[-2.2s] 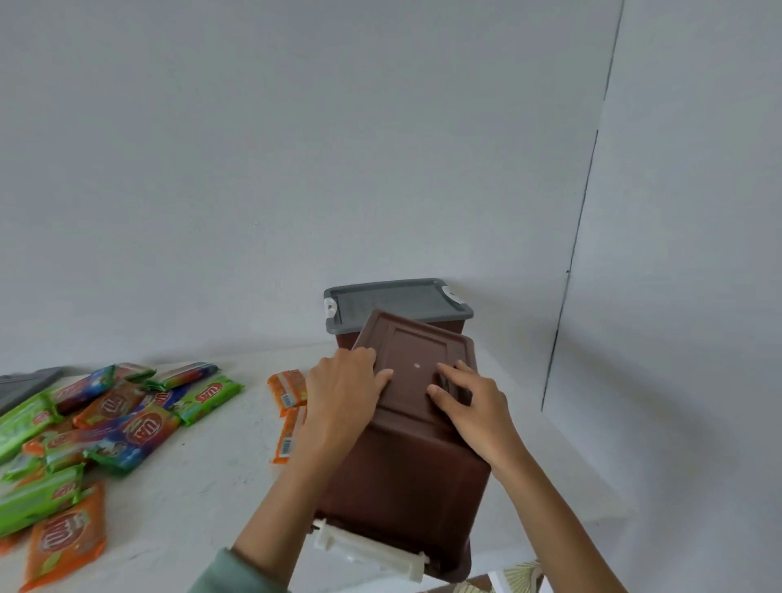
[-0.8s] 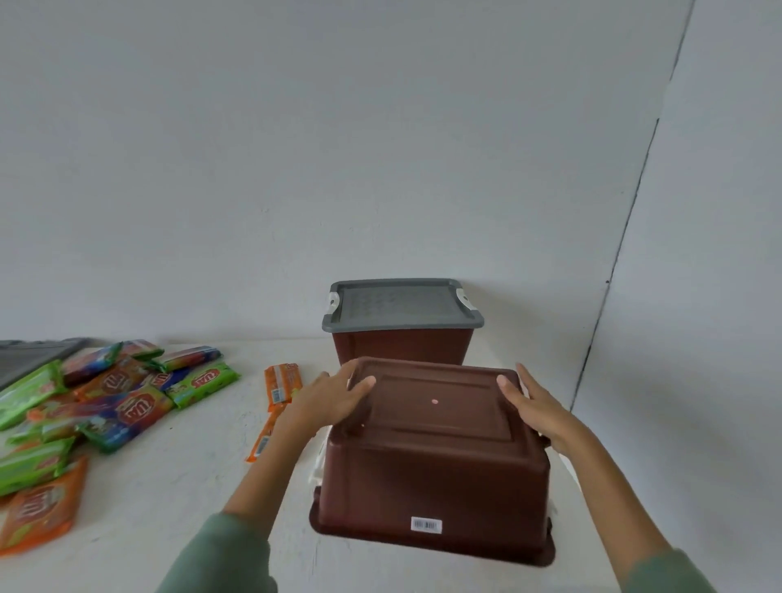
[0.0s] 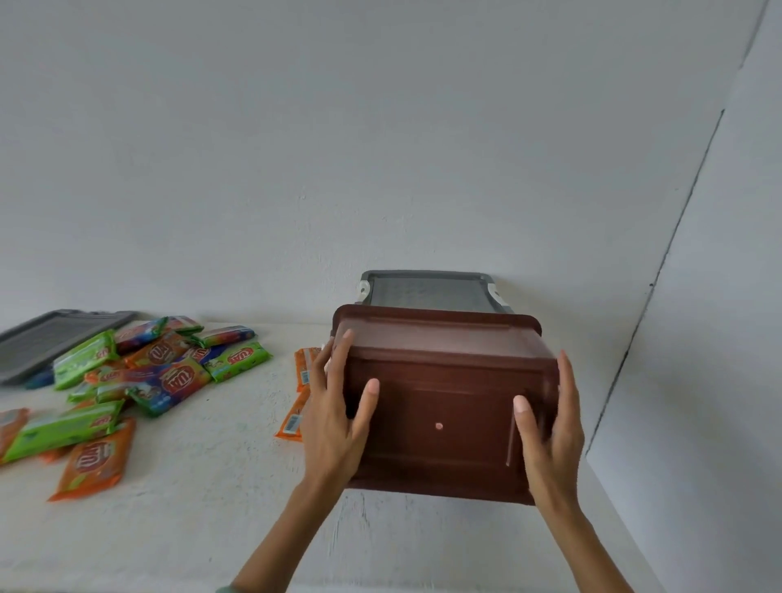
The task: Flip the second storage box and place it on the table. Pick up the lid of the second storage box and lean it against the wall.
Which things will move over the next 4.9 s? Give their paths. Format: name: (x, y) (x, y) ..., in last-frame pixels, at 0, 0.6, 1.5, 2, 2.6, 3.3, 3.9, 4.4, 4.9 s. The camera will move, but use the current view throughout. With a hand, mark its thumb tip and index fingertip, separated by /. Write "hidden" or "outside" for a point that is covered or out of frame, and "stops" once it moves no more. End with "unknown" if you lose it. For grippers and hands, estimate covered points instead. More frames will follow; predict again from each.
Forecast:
brown plastic storage box: (442, 403) (439, 416) (444, 434) (440, 475) (475, 463) stops
gray plastic lid: (51, 340) (51, 340) (51, 340) (51, 340) (51, 340) (51, 340) outside (4, 191) (267, 249)
left hand: (378, 375)/(353, 327) (362, 317)/(344, 301) (295, 349)/(326, 321) (373, 400)/(341, 356) (312, 352)/(306, 328) outside/(1, 301) (3, 340)/outside (72, 232)/(45, 203) (268, 295)/(246, 247)
right hand: (522, 392)/(563, 345) (521, 340)/(547, 312) (635, 361)/(612, 319) (515, 410)/(536, 371) (440, 344)/(456, 305) (68, 301)/(93, 277) (47, 342)/(83, 319) (110, 210)/(132, 172) (308, 269)/(323, 225)

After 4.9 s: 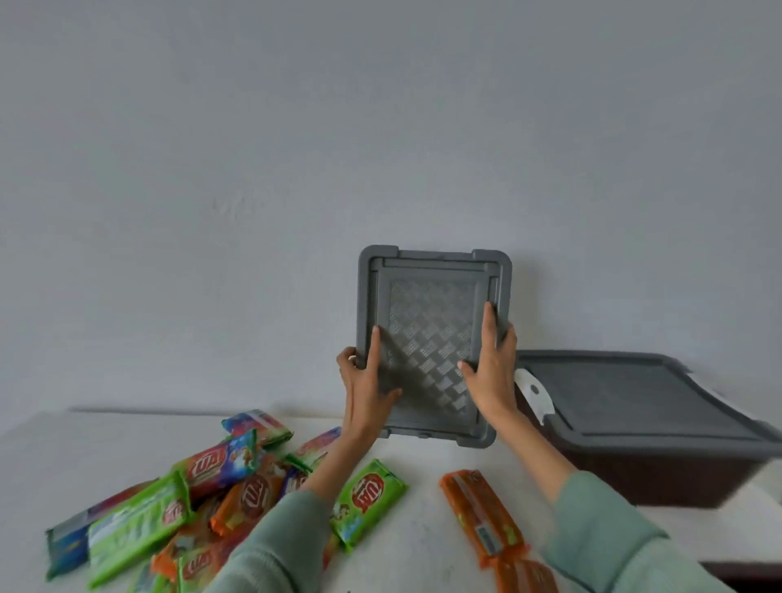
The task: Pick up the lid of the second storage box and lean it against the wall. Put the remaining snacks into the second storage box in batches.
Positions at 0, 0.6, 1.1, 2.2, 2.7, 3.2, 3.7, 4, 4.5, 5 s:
gray plastic lid: (431, 342) (442, 357) (448, 361) stops
green snack packet: (138, 526) (138, 526) (138, 526) (288, 441) outside outside outside outside stops
rainbow snack packet: (214, 465) (214, 465) (214, 465) (400, 390) outside outside outside outside stops
left hand: (403, 395)/(373, 328) (396, 393)/(384, 341) (222, 469)/(206, 386) (293, 486)/(294, 398) outside outside outside outside/(712, 560) outside outside
right hand: (461, 359)/(490, 301) (462, 368)/(492, 318) (269, 429)/(278, 372) (373, 446)/(360, 359) outside outside outside outside/(718, 542) outside outside

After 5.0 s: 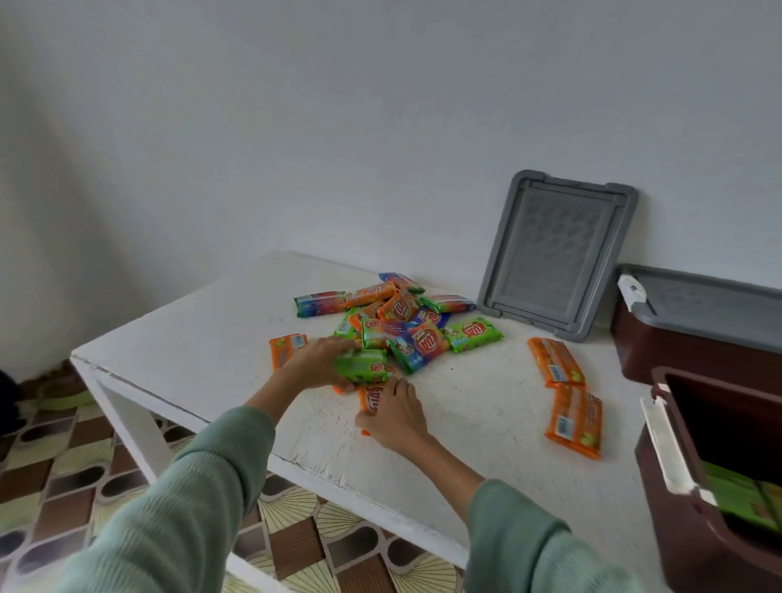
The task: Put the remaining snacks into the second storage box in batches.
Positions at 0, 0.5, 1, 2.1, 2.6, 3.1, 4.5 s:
green snack packet: (357, 366) (347, 372) (610, 344) (753, 494) (747, 486) hidden hidden
orange snack packet: (373, 405) (420, 390) (745, 368) outside outside hidden hidden
rainbow snack packet: (384, 331) (384, 331) (384, 331) (384, 331) (384, 331) (383, 327) (428, 330)
rainbow snack packet: (418, 346) (418, 346) (418, 346) (418, 346) (418, 346) (413, 349) (513, 330)
left hand: (357, 385)/(363, 341) (358, 388)/(361, 342) (620, 374)/(624, 318) (734, 470)/(750, 456) (629, 333)/(632, 325) (377, 341)/(377, 307) (438, 345)/(441, 315)
right hand: (357, 412)/(396, 369) (411, 408)/(418, 366) (713, 387)/(688, 317) outside/(773, 463) (679, 363)/(659, 325) (420, 346)/(397, 308) (515, 349)/(495, 307)

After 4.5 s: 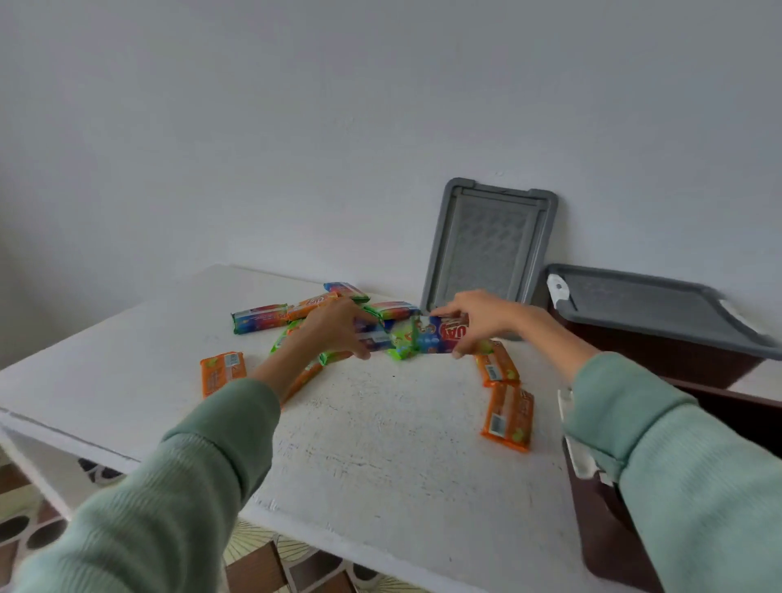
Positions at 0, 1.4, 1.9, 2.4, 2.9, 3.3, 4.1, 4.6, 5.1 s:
rainbow snack packet: (364, 339) (666, 461) (656, 462) (656, 462) (656, 462) (656, 462) (656, 462) (656, 462) hidden
rainbow snack packet: (445, 334) (751, 481) (775, 497) (775, 497) (775, 497) (775, 497) (775, 497) (775, 497) hidden
green snack packet: (403, 341) (403, 341) (403, 341) (403, 341) (421, 334) (443, 311) (700, 433) (684, 451) (695, 460)
orange snack packet: (496, 364) (496, 364) (496, 364) (496, 364) (487, 354) (505, 319) outside (762, 473) (756, 468)
left hand: (372, 354)/(377, 323) (653, 479)/(683, 441) (624, 364)/(626, 345) (452, 324)/(451, 301) (432, 345)/(430, 319) (446, 320)/(445, 295) (703, 459)/(720, 419) (672, 469)/(693, 437) (670, 471)/(706, 428)
right hand: (447, 352)/(428, 312) (747, 507)/(705, 434) (662, 365)/(651, 344) (477, 341)/(478, 306) (483, 365)/(472, 335) (494, 326)/(484, 285) outside/(727, 413) (767, 495)/(704, 432) (761, 498)/(709, 431)

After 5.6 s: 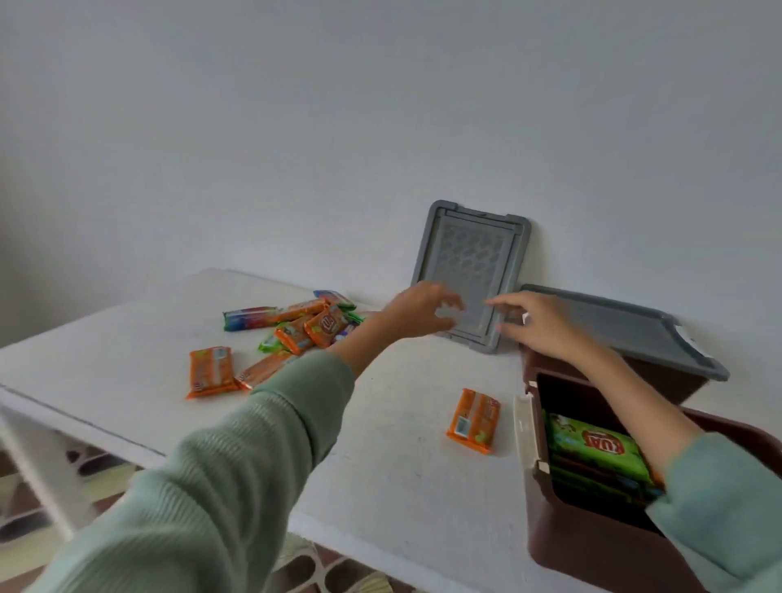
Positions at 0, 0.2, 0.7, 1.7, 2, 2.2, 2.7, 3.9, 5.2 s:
orange snack packet: (213, 370) (213, 370) (203, 362) (250, 359) (397, 323) (513, 356) (603, 446) (592, 433) (592, 433)
orange snack packet: (265, 370) (265, 370) (250, 386) (345, 358) (494, 322) (633, 366) (704, 477) (690, 458) (690, 458)
left hand: (455, 321)/(460, 307) (315, 317)/(322, 305) (237, 368)/(239, 363) (272, 358)/(279, 328) (410, 337)/(432, 305) (524, 377)/(555, 347) (605, 463)/(642, 438) (595, 412)/(600, 391) (354, 304)/(350, 309)
right hand: (493, 330)/(484, 302) (374, 328)/(364, 306) (247, 376)/(240, 366) (325, 367)/(323, 327) (479, 340)/(460, 284) (623, 395)/(585, 325) (687, 487)/(654, 437) (615, 416)/(606, 366) (367, 333)/(354, 311)

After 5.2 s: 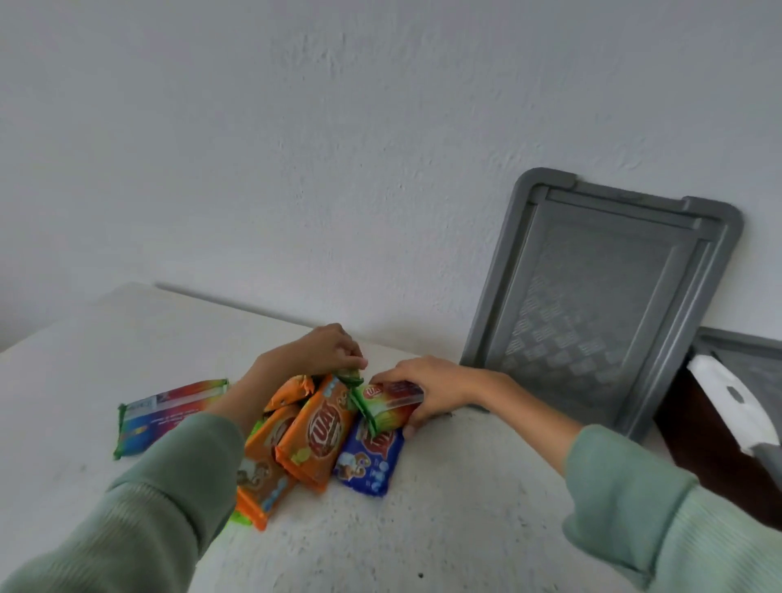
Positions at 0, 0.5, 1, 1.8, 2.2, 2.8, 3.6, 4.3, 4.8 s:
rainbow snack packet: (347, 374) (307, 366) (395, 336) hidden outside outside hidden hidden hidden
rainbow snack packet: (391, 405) (388, 422) (507, 391) hidden outside outside hidden hidden hidden
blue snack packet: (370, 456) (370, 456) (370, 456) (370, 456) (370, 456) (370, 456) (370, 456) (370, 456) (388, 431)
left hand: (367, 361)/(361, 363) (364, 372)/(351, 356) (421, 352)/(430, 295) unknown
right hand: (398, 432)/(370, 377) (403, 446)/(371, 385) (494, 428)/(477, 343) unknown

